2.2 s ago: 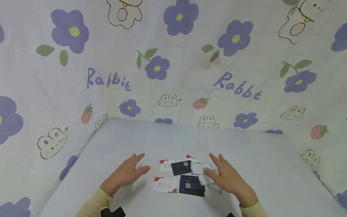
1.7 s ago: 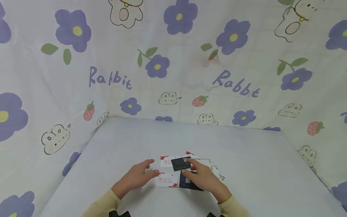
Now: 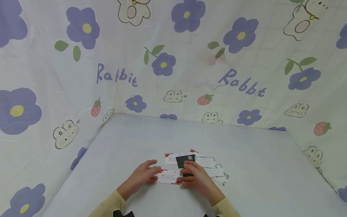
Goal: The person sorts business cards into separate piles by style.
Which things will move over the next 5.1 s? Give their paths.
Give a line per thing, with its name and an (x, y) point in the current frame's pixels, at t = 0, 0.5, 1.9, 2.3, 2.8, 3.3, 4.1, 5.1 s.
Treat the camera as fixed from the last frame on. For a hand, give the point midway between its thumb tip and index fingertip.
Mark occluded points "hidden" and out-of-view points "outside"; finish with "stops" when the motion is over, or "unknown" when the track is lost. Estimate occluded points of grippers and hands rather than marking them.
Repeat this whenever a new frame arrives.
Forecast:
white business card with red flowers: (169, 177) (169, 177) (168, 174) (167, 175) (171, 184) (175, 188) (182, 182) (181, 183)
left hand: (163, 159) (163, 159) (162, 159) (160, 159) (166, 168) (170, 172) (177, 166) (175, 164)
right hand: (185, 158) (189, 158) (181, 162) (182, 163) (185, 171) (189, 171) (197, 162) (199, 162)

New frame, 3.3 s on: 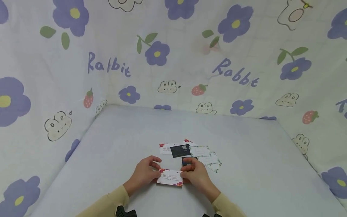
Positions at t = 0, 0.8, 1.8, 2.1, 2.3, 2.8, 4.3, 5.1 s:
white business card with red flowers: (170, 177) (176, 172) stops
black business card with QR code: (181, 151) (181, 151) (181, 151) (181, 151) (181, 151) (181, 151) (178, 151) (195, 142)
left hand: (165, 163) (171, 157) (170, 154) (161, 149) (154, 145) (150, 144) (170, 140) (166, 139)
right hand: (184, 161) (191, 153) (193, 152) (206, 151) (214, 151) (219, 152) (176, 141) (184, 139)

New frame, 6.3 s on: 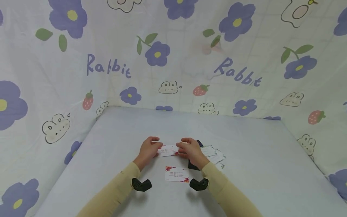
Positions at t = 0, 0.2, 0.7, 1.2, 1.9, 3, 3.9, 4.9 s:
white business card with red flowers: (169, 151) (169, 151) (170, 153) (173, 155) (177, 163) (176, 171) stops
left hand: (164, 138) (164, 138) (163, 139) (165, 144) (170, 151) (170, 158) (167, 156) (156, 149)
right hand: (181, 138) (182, 139) (183, 141) (185, 145) (189, 152) (190, 159) (189, 159) (212, 156)

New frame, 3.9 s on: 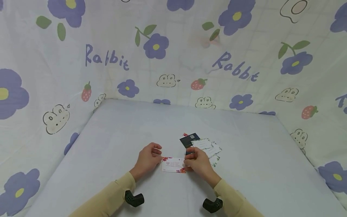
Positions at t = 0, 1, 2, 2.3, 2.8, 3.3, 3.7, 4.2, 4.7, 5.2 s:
white business card with red flowers: (186, 134) (186, 134) (186, 134) (186, 134) (186, 136) (193, 142) (195, 142) (192, 142) (187, 141) (178, 142)
black business card with QR code: (189, 140) (189, 140) (189, 140) (189, 140) (192, 136) (208, 139) (208, 140) (213, 140) stops
left hand: (165, 149) (154, 142) (160, 140) (174, 134) (184, 131) (188, 131) (191, 130) (190, 130) (184, 130) (174, 132)
right hand: (186, 151) (208, 149) (197, 140) (189, 136) (191, 134) (205, 135) (207, 134) (203, 133) (198, 130) (190, 130)

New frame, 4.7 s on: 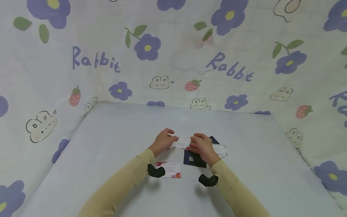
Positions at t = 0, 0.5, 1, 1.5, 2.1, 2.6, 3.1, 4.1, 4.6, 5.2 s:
white business card with red flowers: (182, 143) (173, 145) (165, 148) (164, 149) (165, 148) (165, 148) (166, 150) (167, 161) (168, 166) (168, 167)
left hand: (178, 133) (169, 135) (161, 138) (158, 134) (159, 134) (158, 135) (158, 138) (160, 150) (162, 154) (161, 155)
right hand: (194, 133) (186, 133) (179, 136) (180, 133) (179, 134) (177, 138) (177, 139) (179, 149) (180, 154) (182, 154)

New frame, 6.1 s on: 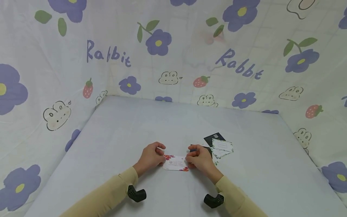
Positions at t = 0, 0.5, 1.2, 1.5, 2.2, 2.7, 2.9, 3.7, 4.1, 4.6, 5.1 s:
pair of dark business cards: (203, 151) (203, 151) (203, 151) (203, 151) (203, 151) (203, 151) (203, 151) (203, 151) (202, 150) (197, 145) (195, 144)
left hand: (168, 149) (169, 141) (170, 142) (170, 143) (160, 137) (155, 136) (156, 136) (174, 134) (192, 134) (187, 130) (186, 130)
right hand: (188, 149) (191, 147) (189, 146) (189, 145) (210, 146) (229, 148) (229, 148) (219, 145) (212, 141) (206, 137) (205, 135)

